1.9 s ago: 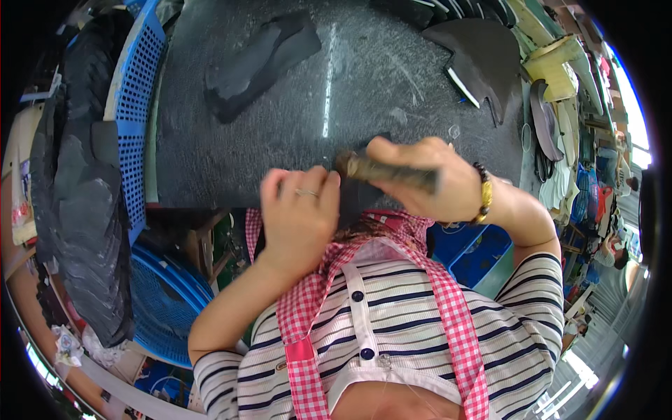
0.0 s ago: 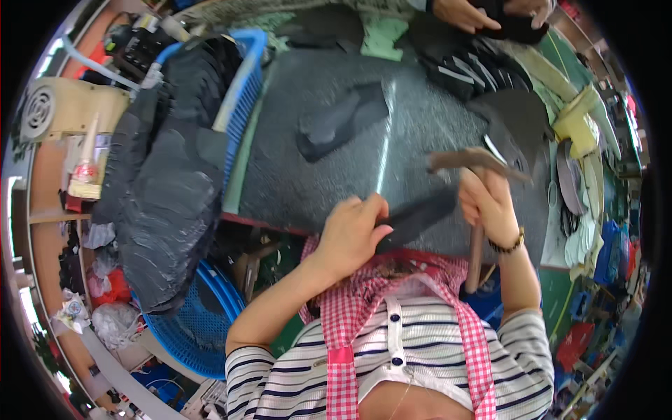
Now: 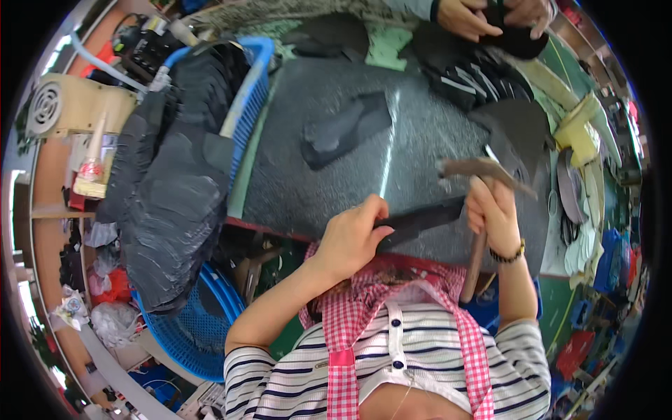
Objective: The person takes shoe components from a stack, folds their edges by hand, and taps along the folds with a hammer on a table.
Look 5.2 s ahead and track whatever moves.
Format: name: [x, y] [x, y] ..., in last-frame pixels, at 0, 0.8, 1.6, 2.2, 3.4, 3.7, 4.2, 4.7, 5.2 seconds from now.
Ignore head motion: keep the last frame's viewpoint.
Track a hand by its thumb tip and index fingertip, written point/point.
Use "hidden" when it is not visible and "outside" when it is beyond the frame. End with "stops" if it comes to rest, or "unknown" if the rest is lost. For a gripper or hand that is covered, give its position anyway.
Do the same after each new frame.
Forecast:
wooden-handled metal hammer: [485, 205] [479, 219] [462, 232] [429, 221] [206, 209] [212, 217] [221, 197] [245, 181] [275, 180]
black shoe side panel: [420, 222] [347, 133] stops
black shoe side panel: [189, 181] [194, 170] [186, 168] [187, 167] [190, 164] [196, 159] [204, 165] [190, 157] [89, 148]
left hand: [388, 224]/[378, 207] [181, 204]/[152, 192] [177, 205]/[179, 203] [177, 191]/[174, 184] [144, 167]/[151, 165] [181, 196]/[191, 172] [174, 173]/[181, 158] [190, 186]/[186, 166] [78, 180]/[92, 178]
right hand: [474, 183]/[470, 186] [470, 196]/[469, 201] [442, 222]/[436, 215] [399, 229]/[390, 210] [225, 222]/[218, 202] [232, 226]/[222, 206] [229, 210]/[229, 195] [204, 189]/[221, 158] [229, 167]/[241, 153]

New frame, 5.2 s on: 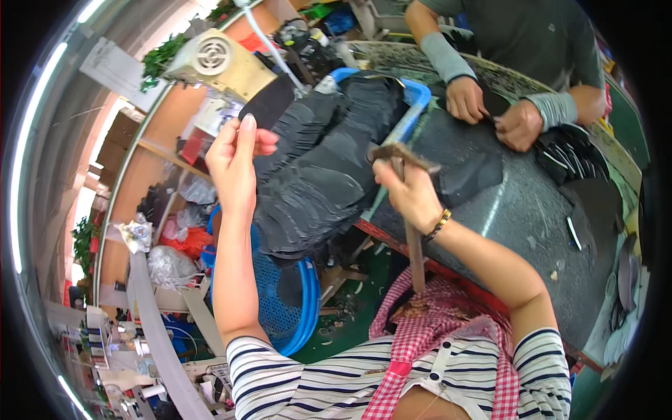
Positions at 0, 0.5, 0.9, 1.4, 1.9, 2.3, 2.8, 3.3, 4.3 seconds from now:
wooden-handled metal hammer: [405, 194] [536, 266] [530, 270] [537, 255] [531, 258] [526, 253] [510, 262] [499, 260] [588, 270]
black shoe side panel: [267, 105] [476, 265] [482, 271] [486, 276] [489, 274] [487, 275] [471, 277] [470, 281] [462, 184]
left hand: [252, 121]/[261, 128] [467, 260]/[474, 244] [487, 251]/[487, 243] [485, 252]/[488, 249] [478, 262]/[485, 251] [471, 263]/[478, 256] [450, 264]/[458, 259] [449, 269]/[456, 263] [438, 178]/[432, 168]
right hand: [375, 170]/[383, 165] [519, 270]/[516, 254] [515, 275]/[520, 264] [518, 258]/[521, 249] [515, 257]/[519, 250] [508, 263]/[508, 246] [493, 272]/[495, 258] [482, 275]/[482, 254] [601, 246]/[594, 255]

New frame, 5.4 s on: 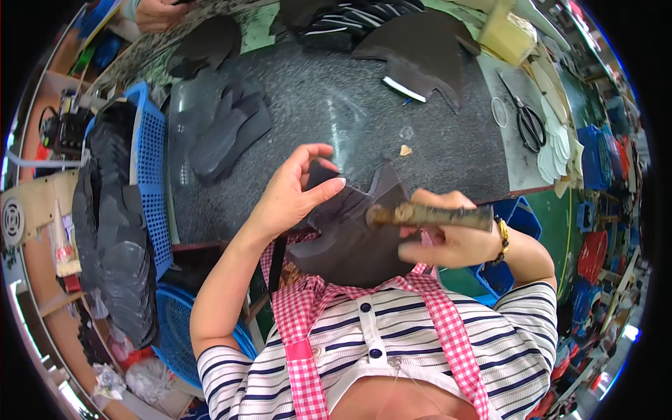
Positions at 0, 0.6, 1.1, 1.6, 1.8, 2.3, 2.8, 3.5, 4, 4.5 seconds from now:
wooden-handled metal hammer: [430, 217] [418, 210] [401, 218] [398, 219] [398, 219] [400, 217] [403, 211] [404, 213] [396, 219] [398, 215]
left hand: [335, 179]/[332, 160] [328, 200]/[321, 199] [313, 214]/[311, 202] [341, 167]/[342, 162] [345, 165]/[347, 160] [314, 186]/[314, 184] [309, 206]/[309, 189] [313, 200]/[308, 184] [342, 169]/[340, 163] [339, 176]/[341, 170]
right hand: [406, 256]/[398, 225] [393, 239]/[384, 217] [383, 228]/[387, 207] [381, 228]/[387, 207] [381, 228]/[388, 207] [381, 226]/[388, 207] [380, 221]/[388, 207] [380, 223]/[390, 208] [378, 226]/[385, 206] [385, 225]/[387, 207]

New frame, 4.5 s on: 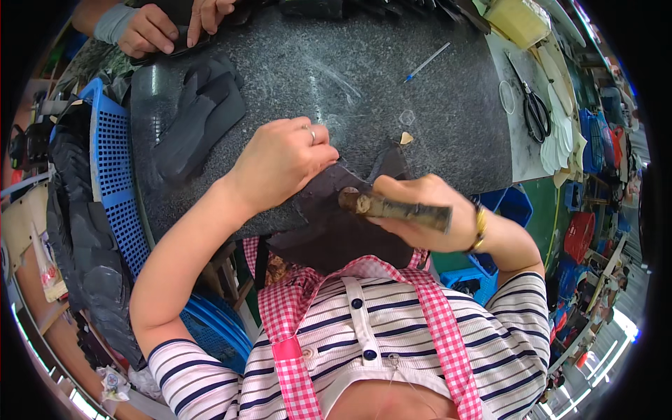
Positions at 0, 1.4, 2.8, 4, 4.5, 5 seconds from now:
wooden-handled metal hammer: [397, 210] [396, 160] [360, 174] [350, 139] [392, 141] [434, 192]
large dark brown shoe vamp: [341, 223] [350, 223] [345, 228] [344, 224] [336, 216] [340, 270]
left hand: [327, 163]/[330, 156] [323, 177]/[330, 165] [301, 193]/[300, 189] [298, 194]/[293, 187] [213, 200]/[208, 192] [301, 260]/[308, 245]
right hand: [382, 220]/[385, 201] [374, 175]/[371, 161] [346, 183]/[343, 162] [337, 188]/[312, 146] [359, 200]/[358, 143] [387, 256]/[389, 184]

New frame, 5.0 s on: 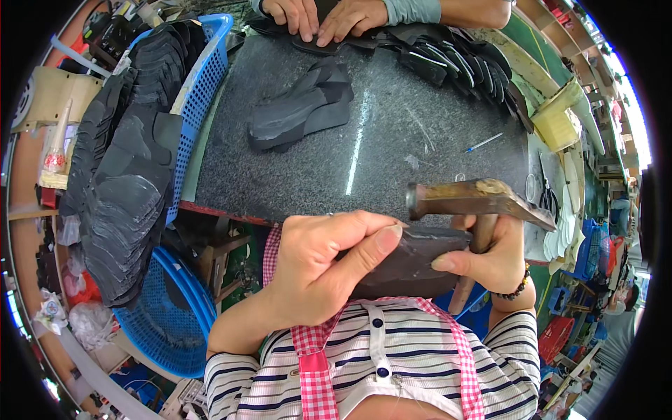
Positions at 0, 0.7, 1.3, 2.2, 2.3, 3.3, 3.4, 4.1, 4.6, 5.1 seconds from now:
wooden-handled metal hammer: [483, 223] [423, 205] [418, 188] [411, 182] [399, 192] [418, 200] [425, 184] [458, 186] [497, 187] [487, 185]
large dark brown shoe vamp: [404, 262] [371, 250] [376, 251] [378, 252] [377, 252] [379, 251] [377, 251] [375, 243] [448, 92] [460, 77]
left hand: [394, 236]/[395, 229] [350, 194]/[338, 197] [346, 211]/[356, 198] [353, 210]/[354, 200] [353, 210]/[353, 199] [353, 208]/[352, 196] [352, 209]/[350, 199] [356, 220]/[349, 198] [437, 46]/[423, 31] [282, 100]/[270, 86]
right hand: [438, 264]/[450, 212] [406, 220]/[406, 203] [395, 204]/[397, 191] [384, 200]/[383, 184] [382, 201]/[380, 186] [398, 204]/[399, 187] [398, 202]/[400, 183] [437, 190]/[433, 179] [514, 165]/[505, 169] [500, 161]/[492, 166]

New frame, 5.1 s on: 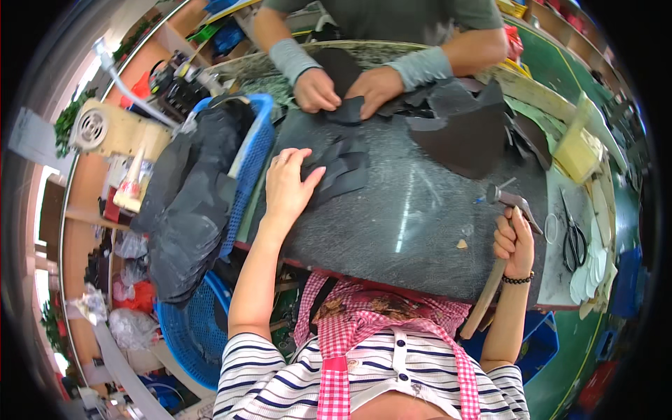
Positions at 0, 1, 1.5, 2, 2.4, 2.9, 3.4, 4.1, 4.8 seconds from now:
wooden-handled metal hammer: [506, 236] [325, 210] [243, 231] [282, 204] [427, 234] [422, 300] [425, 297] [438, 271] [415, 284]
black shoe side panel: [200, 215] [200, 215] [207, 191] [125, 147] [373, 273] [379, 275] [381, 275] [385, 283] [382, 282]
left hand: [322, 166]/[313, 155] [217, 241]/[201, 217] [202, 210]/[201, 206] [111, 194]/[131, 188] [359, 259]/[365, 237] [391, 255]/[393, 248] [388, 260]/[392, 252] [382, 268]/[386, 263] [373, 277]/[379, 267]
right hand: [519, 210]/[510, 216] [305, 223]/[303, 203] [236, 243]/[238, 226] [251, 207]/[260, 209] [412, 256]/[404, 243] [419, 311]/[415, 278] [417, 300]/[419, 281] [419, 278]/[421, 260] [411, 286]/[407, 263]

